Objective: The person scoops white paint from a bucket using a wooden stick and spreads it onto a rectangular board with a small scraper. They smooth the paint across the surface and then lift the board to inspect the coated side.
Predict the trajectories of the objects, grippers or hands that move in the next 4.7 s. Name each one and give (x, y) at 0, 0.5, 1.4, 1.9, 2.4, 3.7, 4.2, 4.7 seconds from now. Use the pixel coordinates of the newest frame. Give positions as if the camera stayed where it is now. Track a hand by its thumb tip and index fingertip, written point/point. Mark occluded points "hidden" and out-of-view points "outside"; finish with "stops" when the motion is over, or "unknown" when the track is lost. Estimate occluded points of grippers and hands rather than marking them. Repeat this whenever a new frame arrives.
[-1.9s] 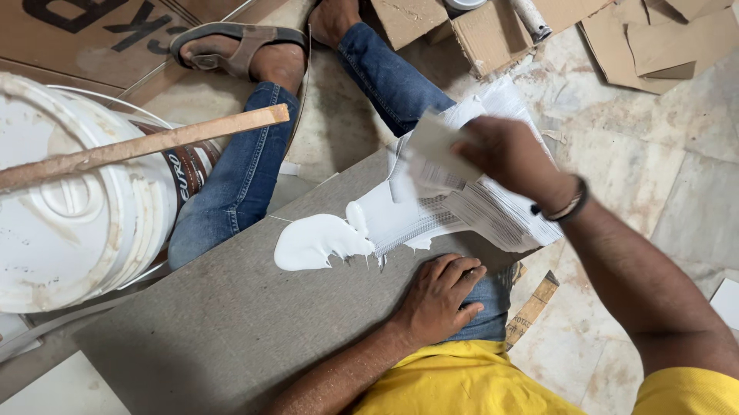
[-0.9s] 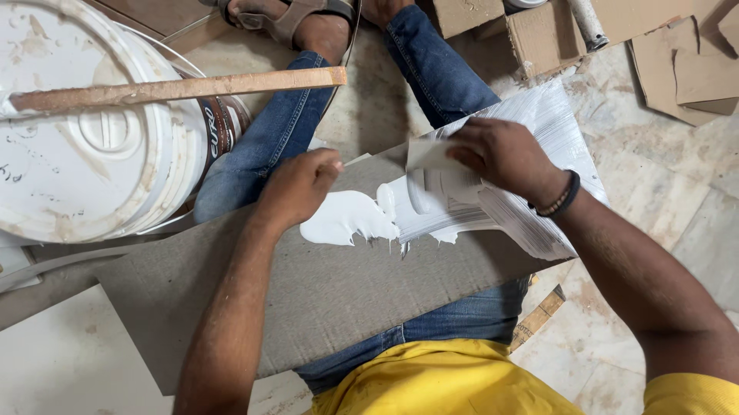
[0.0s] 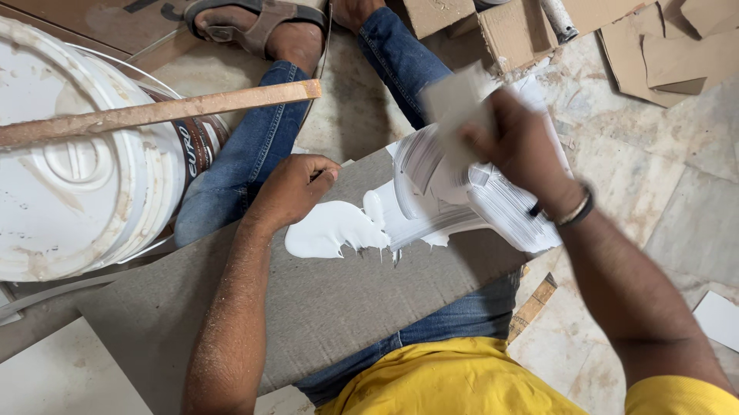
long gray rectangular board: (341, 259) (347, 257) (358, 237) (367, 239) stops
small flat scraper card: (462, 104) (533, 83) (539, 138) (558, 96) (417, 92) (460, 72) (532, 85) (394, 81)
left hand: (335, 173)/(337, 174) (338, 172)/(341, 172) (354, 155)/(354, 155) (352, 160)/(355, 155) (351, 161)/(353, 155) (329, 177)/(333, 177) (313, 181)/(319, 178) (313, 185)/(318, 181)
right hand: (465, 132)/(482, 120) (530, 90)/(549, 87) (562, 164)/(561, 130) (562, 105)/(578, 95) (428, 106)/(434, 104) (453, 75)/(456, 73) (524, 94)/(533, 91) (411, 95)/(410, 98)

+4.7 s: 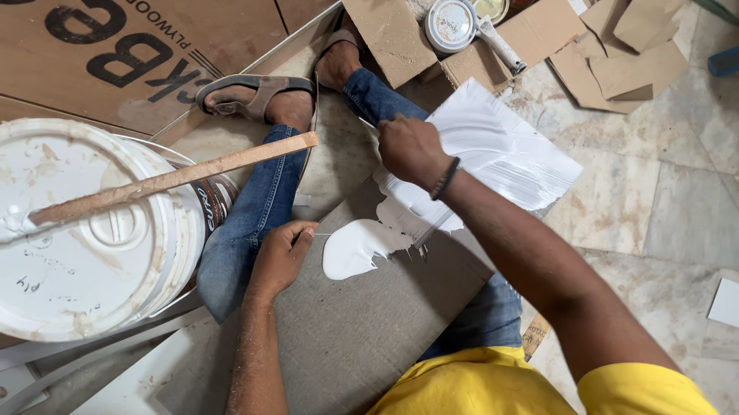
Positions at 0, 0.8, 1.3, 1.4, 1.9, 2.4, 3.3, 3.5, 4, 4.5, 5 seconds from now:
long gray rectangular board: (369, 271) (368, 266) (376, 251) (368, 252) (370, 254) (366, 251) (365, 251) (366, 251) (370, 255) (369, 254) (379, 252)
small flat scraper card: (373, 129) (416, 246) (437, 271) (440, 282) (478, 157) (468, 239) (505, 253) (542, 192) (530, 248) (538, 229) (559, 198)
left hand: (312, 228)/(316, 224) (313, 217)/(317, 213) (327, 200)/(325, 192) (332, 211)/(322, 197) (418, 323)/(450, 313) (412, 301)/(441, 292) (418, 304)/(443, 288) (418, 301)/(439, 283) (421, 303)/(443, 284) (425, 303)/(448, 285) (431, 303)/(454, 290)
right hand: (390, 139)/(389, 141) (435, 249)/(419, 234) (458, 277)/(432, 259) (461, 288)/(441, 267) (494, 168)/(480, 155) (484, 250)/(470, 235) (523, 262)/(510, 246) (545, 199)/(534, 187) (538, 260)/(529, 243) (544, 239)/(537, 224) (567, 208)/(559, 196)

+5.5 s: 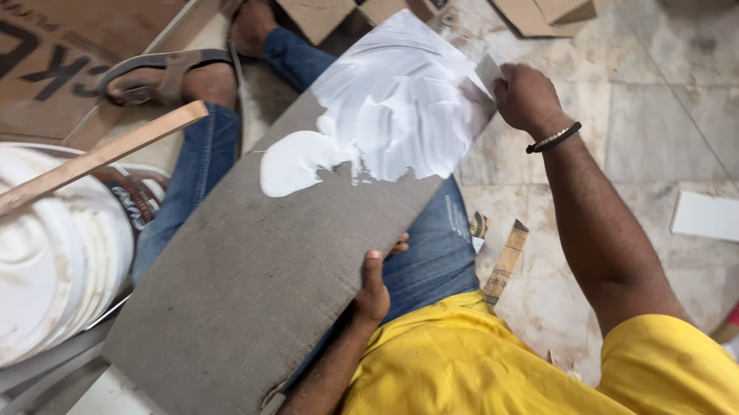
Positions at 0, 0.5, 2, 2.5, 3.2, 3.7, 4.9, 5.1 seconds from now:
long gray rectangular board: (308, 213) (306, 210) (294, 220) (290, 223) (296, 230) (291, 231) (271, 244) (274, 244)
small flat scraper card: (488, 76) (382, 109) (339, 126) (382, 199) (411, 131) (376, 107) (238, 288) (253, 287)
left hand: (374, 251)/(399, 237) (377, 253)/(398, 239) (336, 268)/(344, 261) (327, 271)/(348, 253) (336, 277)/(349, 260) (330, 274)/(356, 260) (345, 282)/(351, 263) (342, 297)/(353, 279)
right hand: (494, 84)/(500, 85) (394, 119)/(388, 106) (358, 127)/(347, 122) (403, 195)/(386, 190) (429, 144)/(417, 133) (394, 130)/(382, 106) (265, 285)/(235, 278) (276, 284)/(243, 276)

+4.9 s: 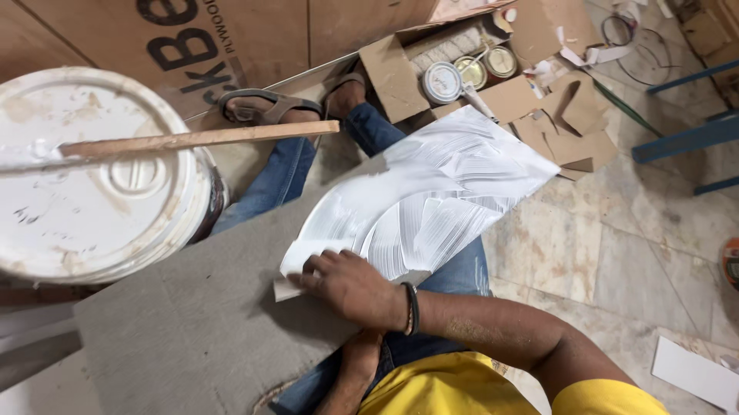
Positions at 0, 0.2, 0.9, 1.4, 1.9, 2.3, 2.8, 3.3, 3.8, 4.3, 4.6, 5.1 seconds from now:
long gray rectangular board: (314, 263) (317, 264) (338, 240) (334, 241) (346, 248) (351, 249) (363, 249) (365, 247) (353, 252) (355, 242) stops
small flat scraper card: (292, 287) (303, 290) (311, 307) (399, 133) (349, 130) (382, 134) (408, 154) (448, 171) (445, 142) (388, 161) (327, 167) (353, 281)
left hand: (373, 317)/(379, 302) (365, 331)/(377, 318) (271, 202)/(264, 192) (266, 206)/(258, 199) (289, 220)/(280, 215) (290, 221)/(282, 215) (302, 220)/(296, 216) (280, 236)/(279, 234) (288, 227)/(283, 224) (281, 227)/(278, 223) stops
right hand: (317, 290)/(291, 277) (326, 293)/(297, 278) (341, 315)/(311, 297) (408, 144)/(405, 127) (366, 142)/(358, 124) (392, 157)/(388, 137) (416, 180)/(404, 152) (462, 185)/(456, 176) (453, 152)/(451, 141) (396, 181)/(391, 157) (344, 188)/(334, 162) (382, 307)/(353, 268)

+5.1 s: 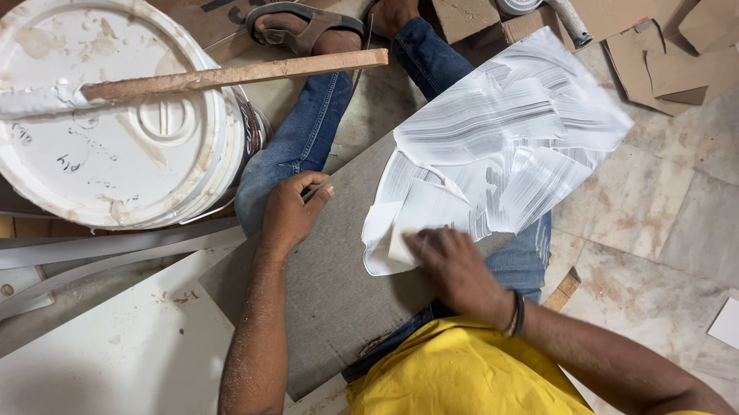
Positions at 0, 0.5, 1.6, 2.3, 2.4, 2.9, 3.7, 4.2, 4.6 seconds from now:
long gray rectangular board: (416, 204) (415, 208) (417, 222) (417, 213) (418, 212) (429, 203) (485, 86) (477, 90) (490, 84)
small flat scraper card: (405, 244) (502, 143) (422, 253) (512, 214) (629, 165) (622, 137) outside outside outside
left hand: (332, 187)/(328, 180) (334, 185)/(330, 179) (346, 173)/(339, 167) (345, 171)/(339, 165) (344, 171)/(336, 164) (345, 175)/(335, 165) (395, 94)/(382, 92) (378, 170)/(346, 148) (381, 157)/(376, 138)
right hand: (433, 272)/(407, 232) (506, 168)/(506, 133) (440, 274)/(418, 244) (538, 226)/(521, 219) (638, 169)/(624, 185) (633, 147)/(613, 137) outside outside outside

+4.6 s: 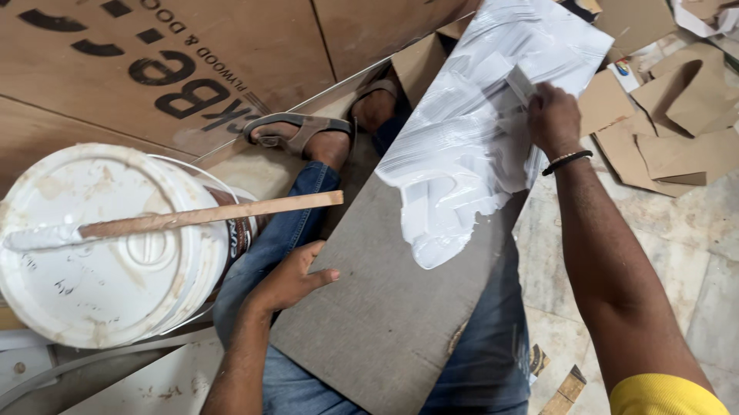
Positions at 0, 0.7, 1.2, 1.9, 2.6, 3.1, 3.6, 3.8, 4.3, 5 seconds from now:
long gray rectangular board: (445, 198) (426, 208) (426, 210) (432, 215) (432, 213) (437, 213) (440, 212) (440, 211) (438, 208) (438, 215)
small flat scraper card: (523, 86) (393, 165) (355, 214) (498, 198) (459, 165) (442, 235) (485, 180) (479, 227) (507, 209) (514, 131)
left hand: (340, 275)/(340, 249) (339, 268)/(323, 235) (335, 271)/(343, 254) stops
right hand: (538, 95)/(538, 87) (408, 173)/(404, 162) (379, 225)/(369, 211) (504, 208)/(496, 210) (478, 168)/(471, 161) (467, 244)/(453, 228) (505, 197)/(494, 186) (505, 241)/(494, 227) (529, 223)/(518, 208) (534, 139)/(525, 130)

